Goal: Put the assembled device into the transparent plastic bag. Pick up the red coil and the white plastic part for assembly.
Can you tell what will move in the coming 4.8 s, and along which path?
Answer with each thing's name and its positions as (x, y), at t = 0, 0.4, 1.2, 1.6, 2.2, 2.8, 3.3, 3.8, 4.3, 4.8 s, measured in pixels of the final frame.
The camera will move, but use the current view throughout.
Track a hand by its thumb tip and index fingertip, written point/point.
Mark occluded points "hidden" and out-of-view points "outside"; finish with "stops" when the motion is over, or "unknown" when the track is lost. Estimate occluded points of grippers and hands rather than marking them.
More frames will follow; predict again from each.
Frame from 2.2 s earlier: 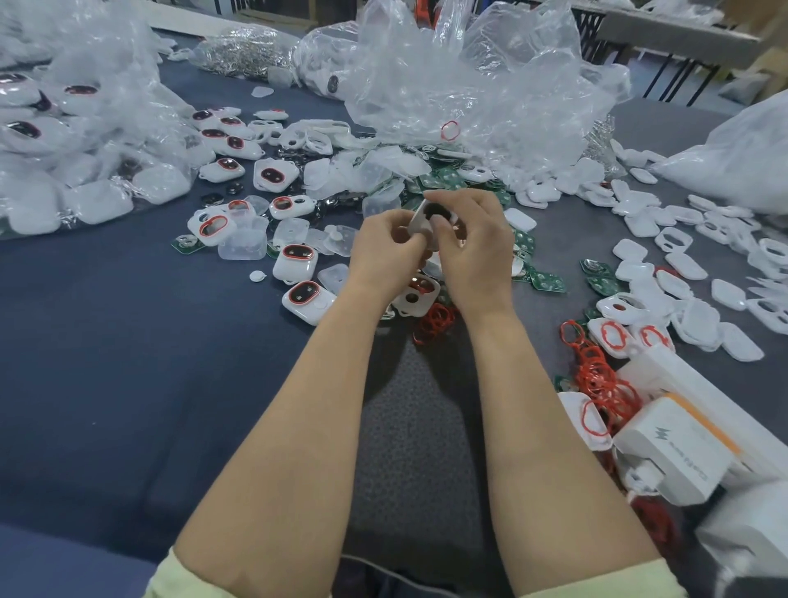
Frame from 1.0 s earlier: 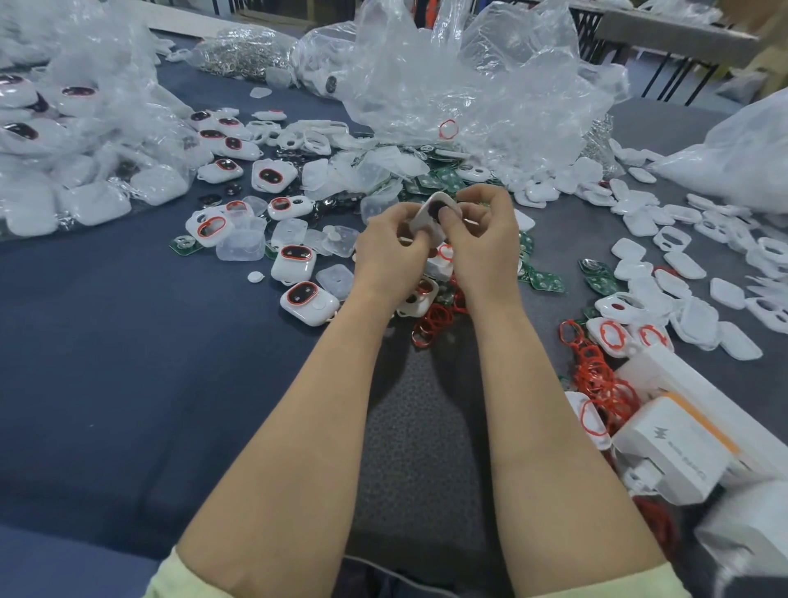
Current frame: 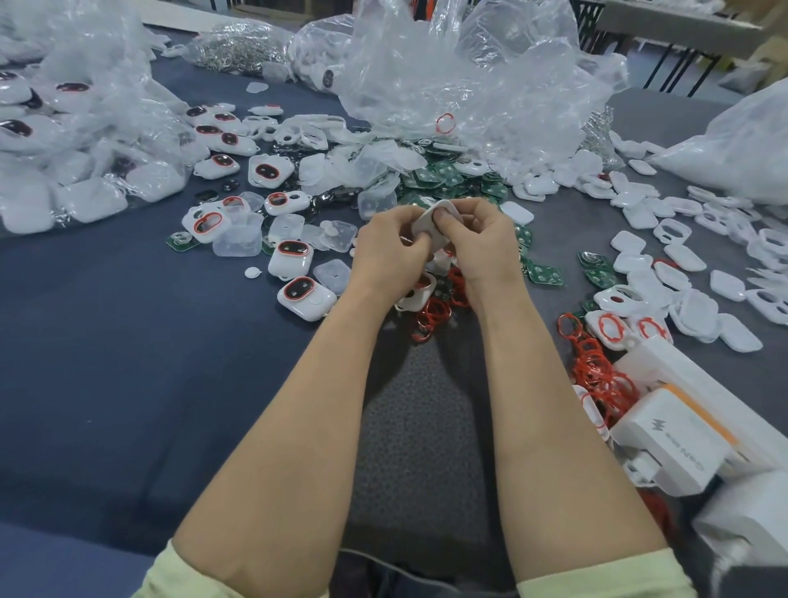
white device front casing with red oval trim: (436, 221) (436, 216) (423, 209) (357, 193) (378, 203) (397, 207) (390, 201) (411, 215) (417, 217) (420, 214)
black oval lens: (441, 216) (438, 211) (424, 201) (352, 187) (375, 197) (394, 202) (385, 195) hidden hidden hidden
translucent plastic insert: hidden hidden hidden (431, 235) (430, 236) (466, 195) (462, 197) (418, 210) stops
left hand: (422, 236)/(438, 225) (423, 238)/(434, 222) (421, 221)/(417, 209) (362, 201)/(361, 190) (380, 212)/(374, 190) (396, 217)/(388, 193) (387, 209)/(383, 187) (391, 204)/(407, 202) (404, 203)/(416, 193) (418, 217)/(421, 196)
right hand: (436, 216)/(438, 209) (445, 210)/(441, 204) (443, 204)/(434, 197) (454, 211)/(444, 201) (423, 249)/(432, 224) (450, 201)/(450, 209) (457, 211)/(458, 200) (422, 210)/(434, 200) (428, 211)/(434, 204) (433, 207)/(439, 207)

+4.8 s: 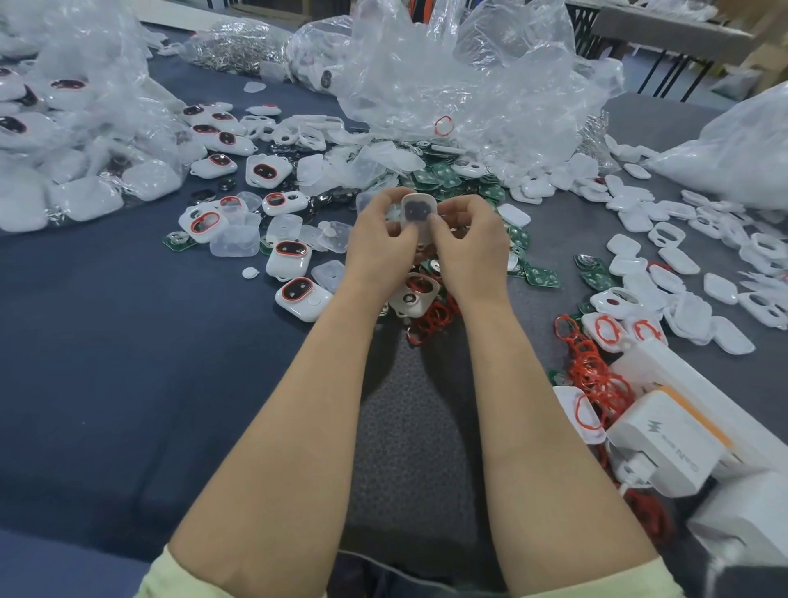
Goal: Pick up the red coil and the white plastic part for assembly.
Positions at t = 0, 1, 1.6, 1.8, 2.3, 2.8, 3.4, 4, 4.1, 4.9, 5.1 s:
white device front casing with red oval trim: (419, 216) (378, 210) (397, 206) (398, 207) (418, 216) (410, 205) (413, 206) (398, 206) (407, 213) (397, 219) (400, 222)
translucent plastic insert: (419, 213) (378, 208) (397, 205) (398, 206) (417, 215) (409, 203) (412, 205) (398, 205) (406, 210) (395, 218) (399, 220)
left hand: (417, 218)/(420, 198) (375, 207)/(372, 195) (392, 204)/(403, 203) (395, 203)/(406, 203) (420, 218)/(431, 216) (410, 203)/(421, 201) (411, 202)/(422, 201) (399, 203)/(408, 204) (408, 207)/(419, 211) (394, 221)/(401, 209) (399, 219)/(407, 213)
right hand: (432, 209)/(437, 209) (440, 246)/(436, 238) (460, 224)/(456, 191) (463, 208)/(464, 198) (454, 223)/(448, 210) (432, 212)/(436, 208) (440, 224)/(441, 221) (463, 219)/(468, 199) (454, 205)/(455, 193) (445, 227)/(450, 213) (458, 219)/(460, 197)

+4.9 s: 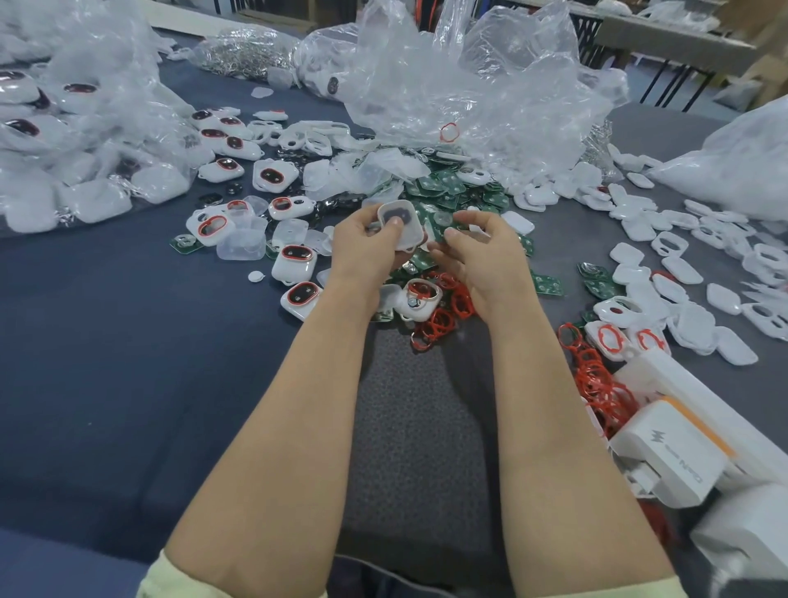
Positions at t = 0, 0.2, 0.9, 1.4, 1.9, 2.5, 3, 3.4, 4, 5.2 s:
white device front casing with red oval trim: (401, 224) (405, 227) (422, 240) (426, 240) (428, 234) (423, 233) (421, 234) (418, 230) (401, 224) (435, 207)
translucent plastic insert: (400, 223) (404, 225) (418, 237) hidden hidden hidden hidden hidden hidden hidden
green circuit board: (461, 229) (458, 212) (432, 229) (427, 234) (428, 230) (423, 228) (419, 229) (416, 226) (400, 220) (434, 205)
left hand: (399, 225)/(406, 214) (404, 224)/(412, 218) (397, 200)/(428, 221) (401, 199)/(430, 223) (406, 199)/(434, 221) (431, 229)/(429, 214) (428, 232)/(429, 214) (422, 228)/(421, 211) (403, 220)/(401, 204) (417, 182)/(433, 192)
right hand: (449, 233)/(455, 219) (462, 225)/(465, 203) (451, 213)/(438, 208) (445, 220)/(431, 214) (440, 212)/(438, 201) (474, 209)/(465, 206) (461, 210)/(457, 209) (457, 212)/(452, 213) (508, 235)/(495, 217) (511, 191)/(509, 188)

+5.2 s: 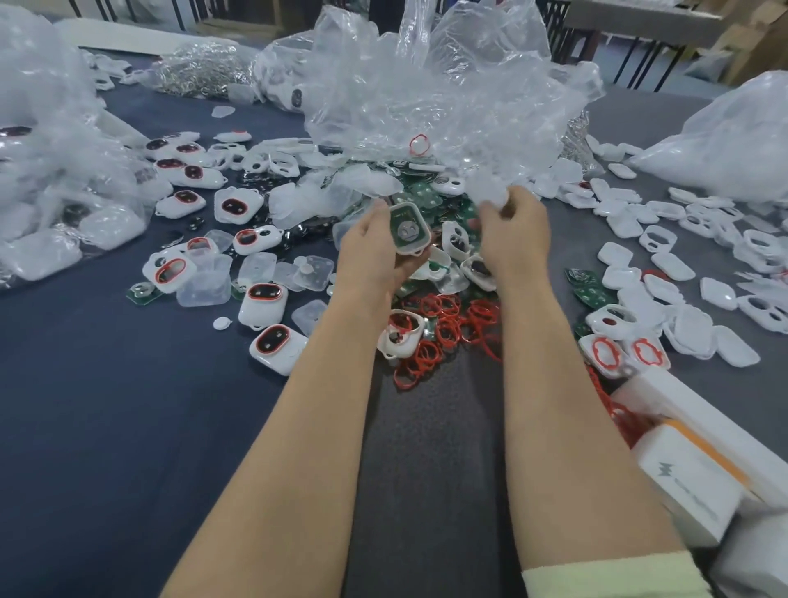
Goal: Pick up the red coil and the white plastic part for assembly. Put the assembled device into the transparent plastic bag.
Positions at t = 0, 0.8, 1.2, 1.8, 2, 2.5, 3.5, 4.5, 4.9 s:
white device front casing with red oval trim: (409, 229) (381, 253) (377, 254) (375, 254) (376, 255) (377, 252) (364, 239) stops
green circuit board: (408, 227) (379, 249) (375, 251) (373, 250) (374, 250) (374, 249) (363, 237) hidden hidden
white back cover: (489, 191) (418, 235) (415, 235) (433, 231) (434, 236) (419, 245) (391, 227) (374, 235) (365, 230)
left hand: (387, 205)/(406, 213) (382, 256)/(381, 236) (370, 254)/(380, 237) (376, 250)/(377, 239) (384, 254)/(378, 237) (386, 251)/(380, 237) (338, 228)/(361, 228) (337, 223)/(376, 226) (348, 235)/(360, 211)
right hand: (489, 205)/(486, 202) (434, 238)/(433, 225) (430, 239)/(430, 223) (449, 241)/(448, 222) (450, 241)/(445, 226) (437, 240)/(429, 224) (376, 237)/(391, 221) (360, 254)/(375, 232) (360, 246)/(367, 231)

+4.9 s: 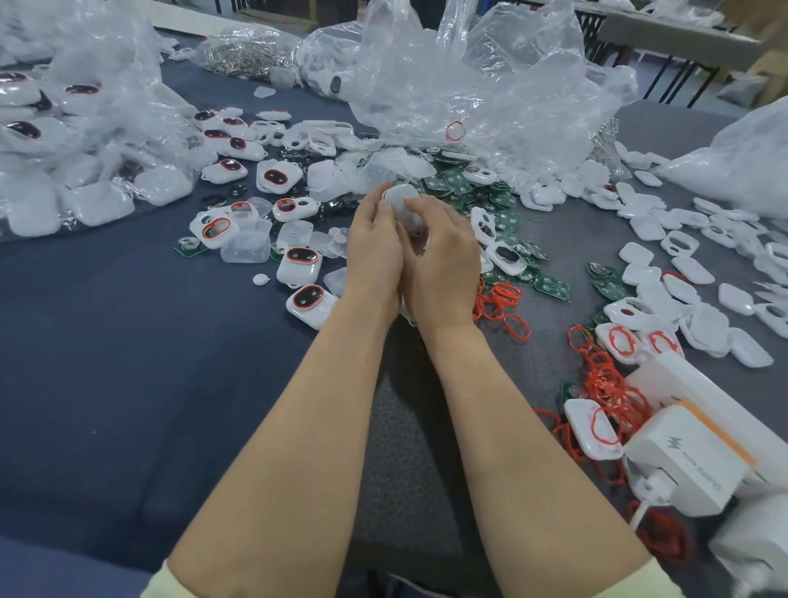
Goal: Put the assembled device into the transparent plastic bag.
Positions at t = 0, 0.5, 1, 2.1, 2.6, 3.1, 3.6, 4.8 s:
white device front casing with red oval trim: (401, 207) (393, 215) (434, 228) (459, 228) (431, 199) (415, 219) (420, 208) (417, 213)
white back cover: (401, 202) (393, 213) (434, 225) (459, 225) (431, 195) (415, 216) hidden hidden
left hand: (385, 206)/(397, 186) (377, 206)/(390, 189) (435, 220)/(439, 199) (449, 218)/(433, 253) (417, 198)/(430, 228) (389, 181)/(420, 207) (411, 210)/(412, 207) (411, 209)/(406, 207)
right hand: (397, 216)/(403, 204) (407, 210)/(402, 205) (448, 209)/(440, 206) (453, 207)/(449, 208) (434, 208)/(415, 215) (436, 230)/(409, 204) (438, 211)/(434, 199) (431, 211)/(430, 214)

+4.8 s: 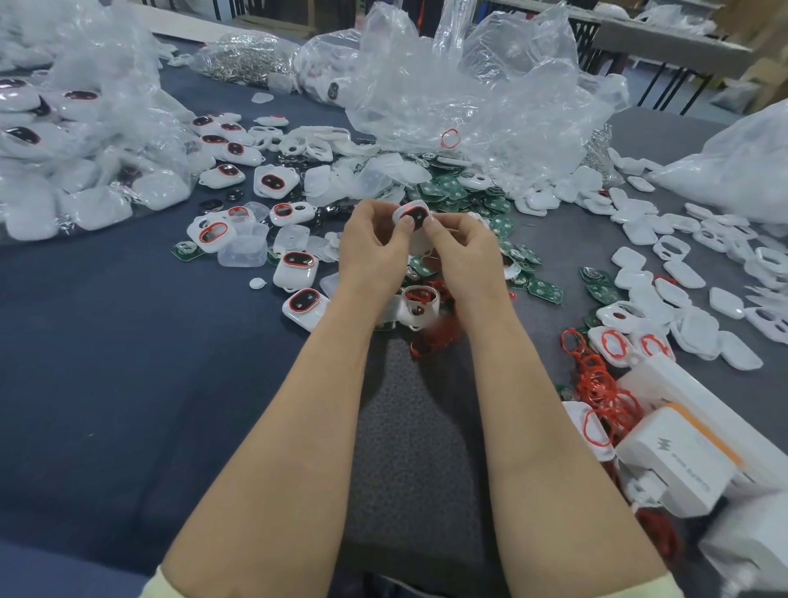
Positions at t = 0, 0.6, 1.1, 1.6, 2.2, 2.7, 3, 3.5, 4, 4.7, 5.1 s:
white device front casing with red oval trim: (412, 218) (424, 216) (416, 214) (420, 216) (183, 126) (15, 110) stops
black oval lens: (415, 216) (425, 215) (418, 213) (419, 214) (162, 113) outside outside outside outside hidden hidden
white casing with oval opening: (276, 181) (276, 181) (276, 181) (276, 181) (276, 181) (276, 181) (276, 181) (261, 175) (276, 150) (417, 207) (382, 212)
left hand: (406, 215)/(402, 212) (419, 219)/(421, 206) (409, 215)/(410, 206) (407, 214)/(410, 202) (156, 123)/(134, 120) (94, 148)/(88, 132) (196, 167)/(198, 148) (191, 173)/(197, 156) (219, 167)/(223, 154) (416, 205)/(432, 217) (362, 199)/(393, 211)
right hand: (425, 216)/(425, 219) (430, 215)/(428, 211) (425, 217)/(418, 214) (418, 235)/(416, 221) (165, 126)/(187, 127) (206, 154)/(190, 140) (316, 189)/(305, 168) (245, 177)/(258, 159) (282, 140)/(291, 137) (435, 236)/(420, 214) (442, 267)/(437, 264)

